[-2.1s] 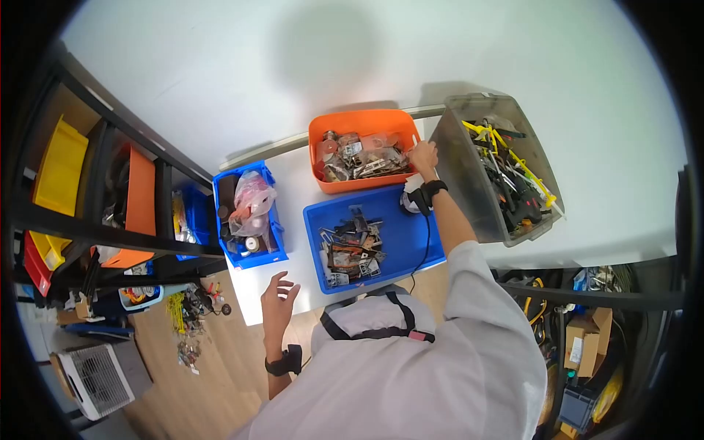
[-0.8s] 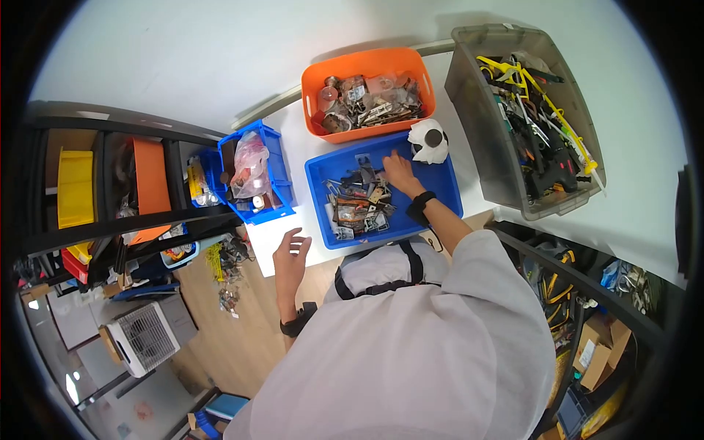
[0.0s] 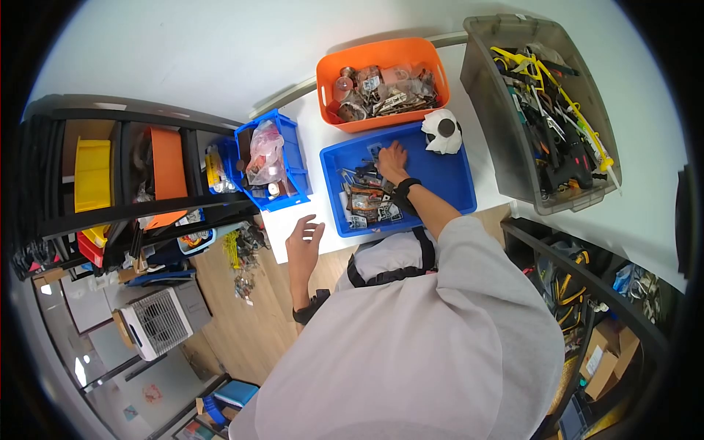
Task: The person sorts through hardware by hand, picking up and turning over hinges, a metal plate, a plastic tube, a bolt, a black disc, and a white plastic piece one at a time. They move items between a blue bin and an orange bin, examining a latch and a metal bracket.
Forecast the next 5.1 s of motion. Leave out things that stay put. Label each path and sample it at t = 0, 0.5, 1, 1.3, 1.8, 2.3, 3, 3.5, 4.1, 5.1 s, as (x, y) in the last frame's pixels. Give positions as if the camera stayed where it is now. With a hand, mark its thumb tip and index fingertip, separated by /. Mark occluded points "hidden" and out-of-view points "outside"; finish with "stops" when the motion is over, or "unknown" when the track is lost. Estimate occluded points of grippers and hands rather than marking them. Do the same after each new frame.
small clear bag of dark hardware: (375, 152) (374, 151) (379, 152) (346, 187) (350, 192) (429, 88) stops
small gray metal hinge: hidden hidden hidden hidden hidden hidden hidden hidden (399, 167) (347, 185)
left hand: (322, 225)/(314, 217) (320, 230)/(313, 223) (317, 230)/(311, 222) (320, 213)/(316, 197) (333, 195)/(332, 184) (321, 200)/(312, 184) (324, 216)/(321, 210) (316, 229)/(314, 224) (313, 225)/(312, 221) (336, 189)/(332, 182)
right hand: (379, 163)/(385, 158) (379, 160)/(380, 157) (382, 161)/(383, 158) (362, 192)/(361, 192) (368, 197)/(370, 192) (433, 96)/(441, 97) (397, 162)/(401, 157) (399, 162)/(412, 159) (399, 164)/(406, 163) (359, 181)/(351, 188)

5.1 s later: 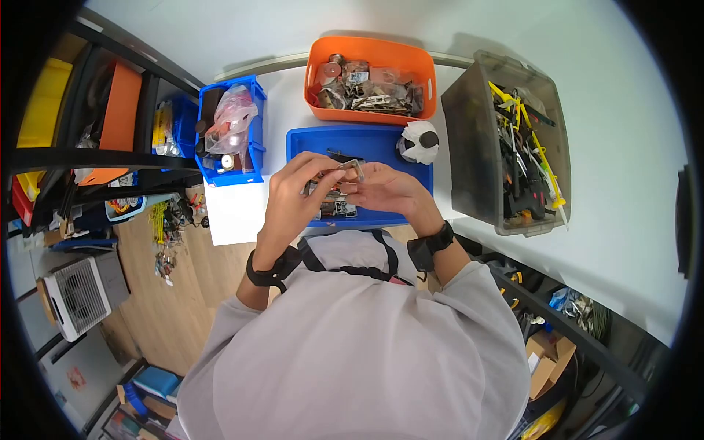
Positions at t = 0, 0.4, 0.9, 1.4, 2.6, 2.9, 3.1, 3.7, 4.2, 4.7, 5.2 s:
small gray metal hinge: (349, 173) (337, 168) (402, 126) (426, 109) hidden hidden hidden hidden hidden hidden hidden
square silver hinge plate: hidden hidden hidden hidden (368, 166) (375, 173) (368, 167) (352, 186) (332, 187) (390, 129) (413, 84)
left hand: (338, 174)/(334, 166) (326, 169)/(322, 170) (319, 180)/(314, 176) (290, 189)/(287, 189) (267, 203)/(266, 205) (277, 197)/(274, 193) (298, 185)/(298, 171) (336, 193)/(335, 181) (321, 186)/(320, 185) (286, 181)/(281, 160) (237, 181)/(229, 166)
right hand: (362, 172)/(349, 177) (355, 164)/(353, 173) (405, 131)/(412, 128) (422, 105)/(433, 111) (373, 163)/(376, 160) (383, 171)/(386, 168) (374, 169)/(374, 170) (354, 192)/(341, 203) (356, 172)/(347, 190) (397, 136)/(398, 134) (411, 83)/(414, 84)

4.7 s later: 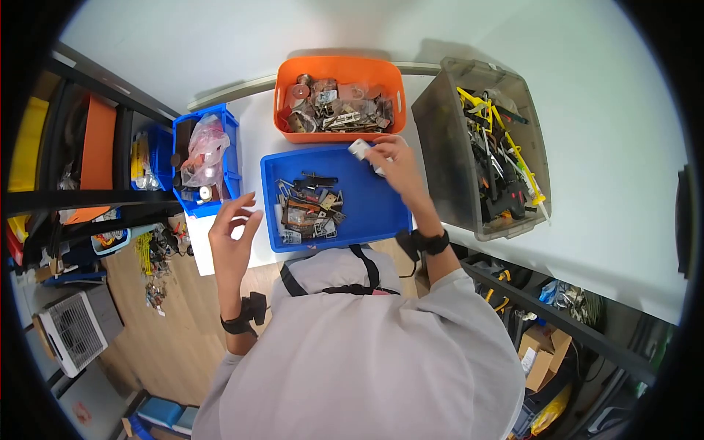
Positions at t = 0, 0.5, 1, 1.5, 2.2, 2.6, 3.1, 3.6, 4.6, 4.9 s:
square silver hinge plate: (360, 150) (381, 99) hidden hidden hidden hidden hidden hidden hidden hidden
flat black metal plate: (320, 180) (320, 180) (320, 180) (320, 180) (307, 178) (292, 207) (292, 222) (308, 188) hidden hidden
left hand: (260, 215)/(254, 195) (214, 218)/(205, 203) (220, 214)/(216, 201) (218, 224)/(216, 214) (235, 222)/(235, 212) (279, 215)/(276, 192) (282, 219)/(274, 207) (275, 201)/(270, 198) (266, 217)/(263, 212) (267, 217)/(264, 213)
right hand: (366, 156)/(368, 154) (378, 98)/(382, 99) (350, 149)/(353, 145) (326, 185)/(327, 175) (325, 183)/(327, 183) (326, 212)/(326, 216) (321, 233)/(316, 236) (326, 201)/(324, 199) (322, 132)/(321, 121) (323, 180)/(326, 174)

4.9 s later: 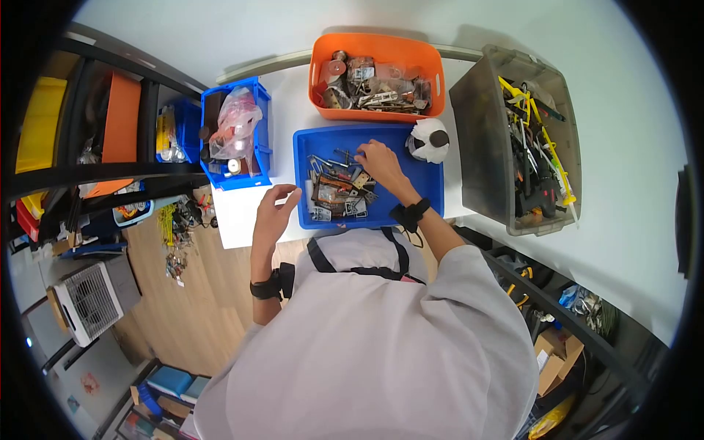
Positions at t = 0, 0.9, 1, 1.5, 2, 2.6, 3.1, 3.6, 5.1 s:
metal latch with red label: hidden (340, 180) (340, 179) (339, 184) (335, 182) (378, 100) hidden hidden hidden
small translucent plastic tube: hidden hidden hidden hidden hidden (390, 178) (390, 178) (387, 179) (340, 206)
left hand: (299, 193)/(296, 189) (291, 198)/(289, 196) (292, 198)/(289, 195) (323, 194)/(321, 182) (326, 192)/(322, 177) (281, 200)/(293, 167) (283, 204)/(293, 171) (284, 206)/(299, 173) (289, 214)/(309, 168)
right hand: (358, 158)/(361, 153) (342, 191)/(344, 183) (343, 189)/(347, 182) (338, 176)/(339, 168) (337, 195)/(336, 178) (380, 97)/(382, 101) (386, 150)/(388, 147) (382, 172)/(393, 169) (357, 208)/(352, 202)

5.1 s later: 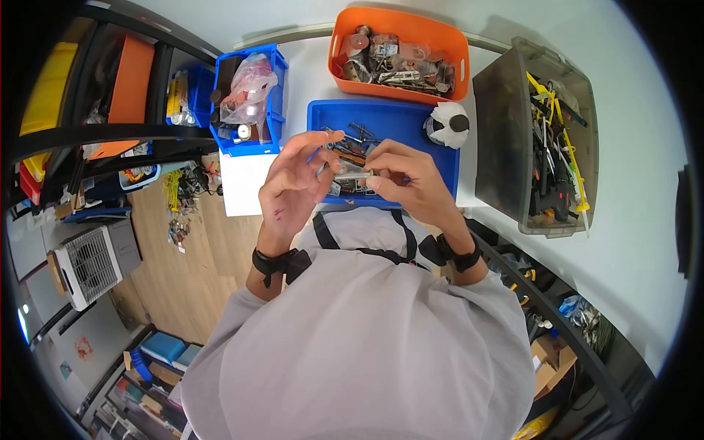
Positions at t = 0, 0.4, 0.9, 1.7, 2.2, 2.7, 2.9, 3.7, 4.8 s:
small translucent plastic tube: (352, 175) (350, 174) (384, 124) (401, 72) hidden hidden hidden hidden hidden
long silver hinge: hidden hidden hidden hidden hidden hidden (384, 163) (376, 171) (399, 80)
left hand: (295, 180)/(322, 133) (325, 182)/(334, 155) (270, 147)/(286, 169) (263, 151)/(271, 175) (321, 167)/(321, 156) (317, 184)/(313, 175) (316, 184)/(314, 176) (358, 175)/(361, 161) (324, 187)/(317, 175)
right hand: (369, 181)/(365, 175) (367, 183)/(362, 177) (403, 132)/(397, 133) (413, 60)/(404, 60) (396, 146)/(399, 135) (389, 167)/(389, 155) (389, 167)/(392, 158) (394, 175)/(393, 183) (403, 81)/(402, 98)

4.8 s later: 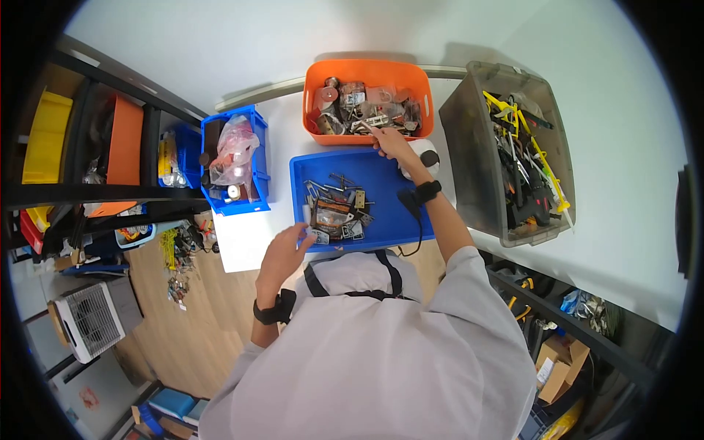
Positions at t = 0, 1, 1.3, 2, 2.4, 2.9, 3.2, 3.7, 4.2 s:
small silver bolt: hidden hidden (370, 201) (346, 215) (346, 209) (384, 121) hidden hidden hidden
left hand: (312, 237)/(304, 227) (314, 234)/(306, 227) (311, 235)/(303, 230) (337, 219)/(342, 208) (338, 212)/(340, 207) (328, 217)/(327, 203) (323, 222)/(321, 211) (321, 221)/(318, 212) (314, 229)/(311, 220)
right hand: (372, 128)/(374, 144) (375, 205)/(376, 194) (374, 208)/(376, 200) (356, 209)/(355, 215) (356, 206)/(354, 210) (389, 116)/(381, 124) (387, 91)/(380, 91) (360, 179)/(359, 182) (375, 225)/(373, 213)

